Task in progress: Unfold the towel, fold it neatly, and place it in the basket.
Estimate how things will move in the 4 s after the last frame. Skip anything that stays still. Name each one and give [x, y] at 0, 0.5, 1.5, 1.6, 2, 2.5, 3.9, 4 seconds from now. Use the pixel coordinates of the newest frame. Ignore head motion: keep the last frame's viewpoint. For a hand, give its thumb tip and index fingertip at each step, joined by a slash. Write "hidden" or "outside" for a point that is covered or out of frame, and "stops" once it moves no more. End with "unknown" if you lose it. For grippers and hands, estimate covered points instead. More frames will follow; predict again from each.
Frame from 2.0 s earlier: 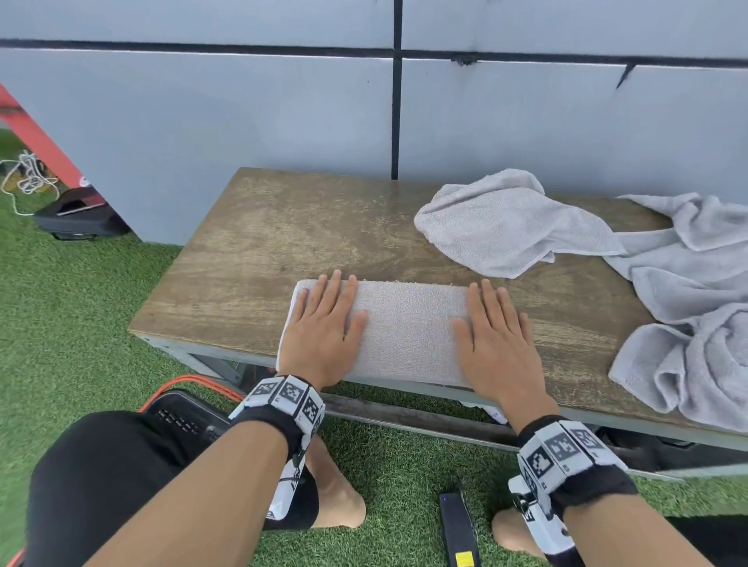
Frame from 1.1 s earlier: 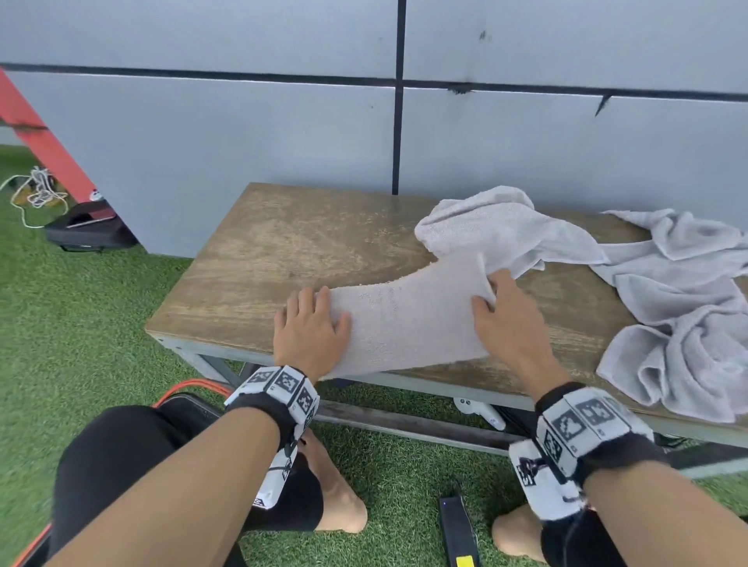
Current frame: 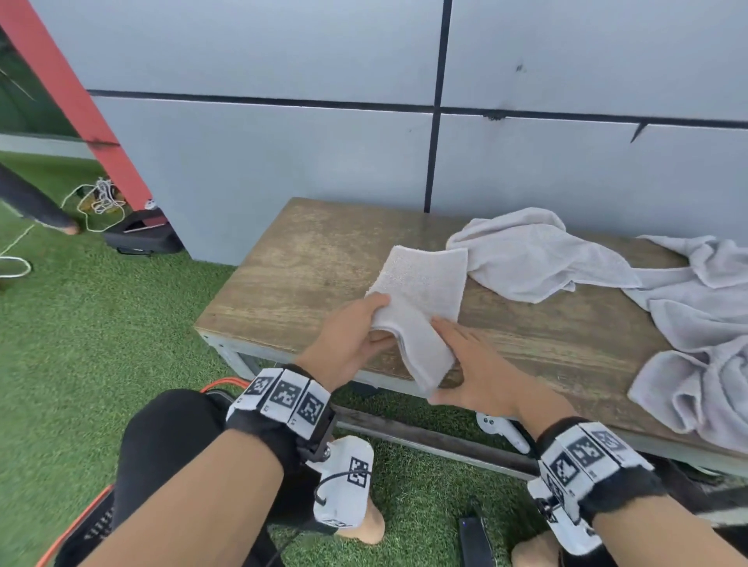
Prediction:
light grey towel with checkered stripe: [421, 306] [438, 322] [430, 333] [431, 331] [435, 329] [434, 328] [422, 327] [423, 331]
left hand: [391, 301]/[398, 303] [396, 334]/[411, 310] [395, 300]/[386, 307] [396, 299]/[387, 304] [400, 291]/[389, 302] [435, 315]/[431, 296] [410, 319]/[366, 311] [411, 327]/[379, 326]
right hand: [428, 397]/[423, 321] [465, 306]/[456, 325] [464, 306]/[466, 309] [466, 305]/[469, 314] [470, 299]/[477, 319] [442, 318]/[438, 295] [441, 342]/[450, 316] [442, 344]/[449, 332]

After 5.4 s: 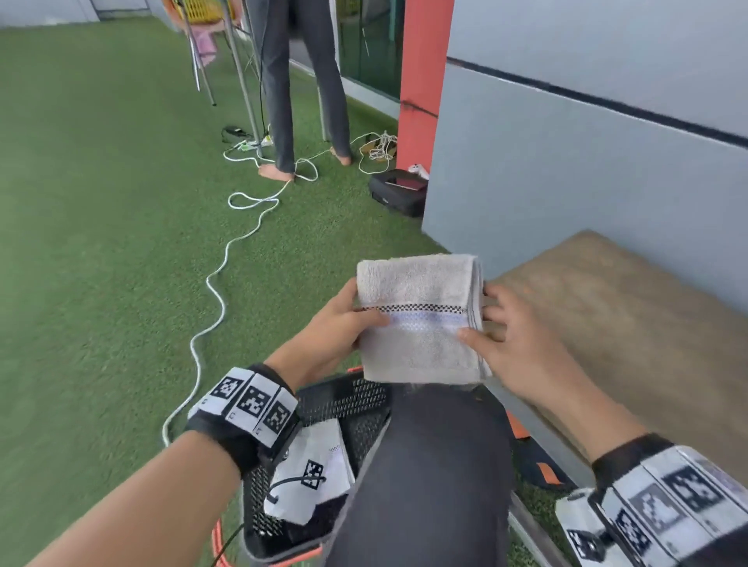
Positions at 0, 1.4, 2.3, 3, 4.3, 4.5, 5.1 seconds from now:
light grey towel with checkered stripe: [421, 319] [374, 434] [372, 432] hidden hidden hidden hidden
left hand: [387, 321]/[386, 280] [348, 451]/[359, 432] [355, 437]/[358, 435] [424, 333]/[421, 340] outside outside outside
right hand: [458, 332]/[465, 292] [395, 465]/[388, 456] [382, 439]/[390, 443] [545, 413]/[543, 435] outside outside outside

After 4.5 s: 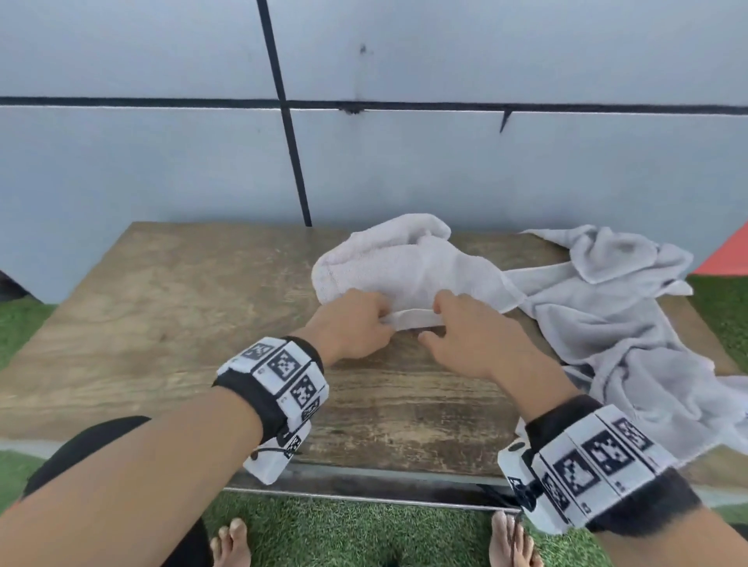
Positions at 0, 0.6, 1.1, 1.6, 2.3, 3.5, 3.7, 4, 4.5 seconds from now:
light grey towel with checkered stripe: [409, 269] [400, 265] [407, 268] [392, 270] [364, 275] [329, 274] [341, 270] [320, 261] [349, 291]
left hand: [388, 322]/[381, 332] [346, 269]/[362, 274] [346, 247]/[356, 249] [352, 304]/[352, 298] [341, 220]/[339, 265] [266, 227]/[246, 225] [328, 270]/[319, 254] [344, 293]/[331, 301] [293, 215]/[297, 232]
right hand: [421, 330]/[437, 316] [422, 316]/[428, 313] [417, 340]/[418, 334] [416, 329]/[418, 327] [375, 299]/[380, 263] [357, 344]/[348, 309] [354, 300]/[347, 287] [371, 283]/[353, 264] [382, 305]/[380, 313]

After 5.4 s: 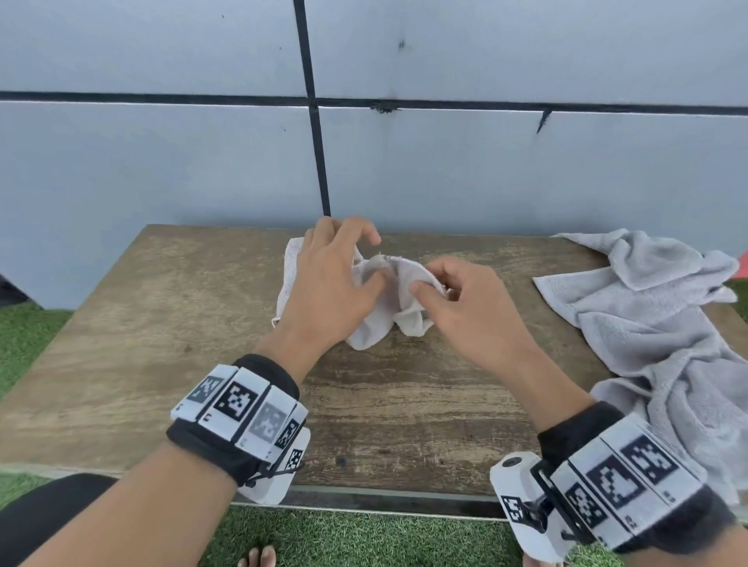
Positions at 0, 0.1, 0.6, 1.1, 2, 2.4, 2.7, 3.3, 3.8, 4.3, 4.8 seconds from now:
light grey towel with checkered stripe: [380, 298] [380, 286] [378, 276] [388, 319] [388, 311] [387, 301] [383, 279] [380, 273] outside [407, 463] [428, 435]
left hand: [383, 268]/[380, 247] [392, 273]/[387, 257] [395, 261]/[386, 293] [429, 272]/[397, 295] [408, 266]/[395, 283] [362, 268]/[355, 273] [313, 234]/[303, 256] [287, 199]/[287, 219] unknown
right hand: [415, 284]/[415, 291] [415, 273]/[418, 267] [434, 254]/[416, 230] [446, 252]/[439, 253] [462, 251]/[456, 264] [485, 249]/[483, 261] [488, 240]/[495, 268] [533, 222]/[537, 245] unknown

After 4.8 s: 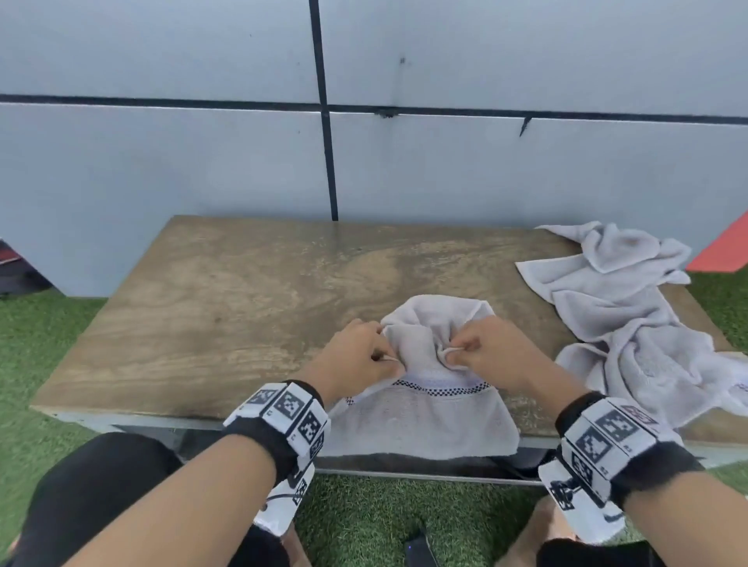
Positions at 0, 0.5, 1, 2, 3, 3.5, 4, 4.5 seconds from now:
light grey towel with checkered stripe: [423, 386] [391, 159] [395, 141] [408, 292] [400, 335] [399, 319] [399, 316] [404, 323]
left hand: [400, 369]/[386, 378] [353, 129]/[345, 144] [306, 78]/[307, 92] [296, 296]/[289, 314] [298, 251]/[304, 266] [322, 233]/[320, 233] [326, 250]/[323, 248] [321, 314]/[318, 304]
right hand: [444, 356]/[468, 370] [451, 116]/[464, 129] [487, 88]/[481, 92] [540, 324]/[559, 349] [502, 257]/[498, 274] [468, 235]/[472, 242] [460, 245]/[462, 245] [469, 289]/[472, 287]

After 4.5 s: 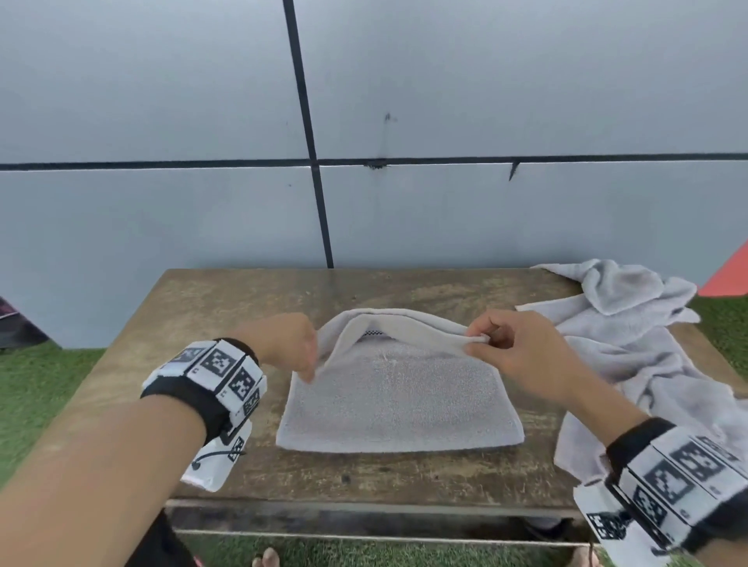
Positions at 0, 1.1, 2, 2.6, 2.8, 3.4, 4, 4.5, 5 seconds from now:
light grey towel with checkered stripe: [400, 386] [409, 400] [416, 400] [422, 406] [423, 398] [410, 390] [417, 396] stops
left hand: [313, 377]/[310, 365] [418, 363]/[412, 360] [430, 350]/[421, 353] [441, 357]/[431, 361] [425, 356]/[411, 363] [356, 338]/[348, 344] [336, 341]/[331, 347] [323, 360]/[325, 355] [310, 345]/[316, 347]
right hand: [466, 347]/[469, 347] [431, 349]/[423, 348] [446, 344]/[463, 345] [447, 358]/[449, 338] [463, 352]/[466, 339] [525, 336]/[536, 328] [539, 349]/[550, 343] stops

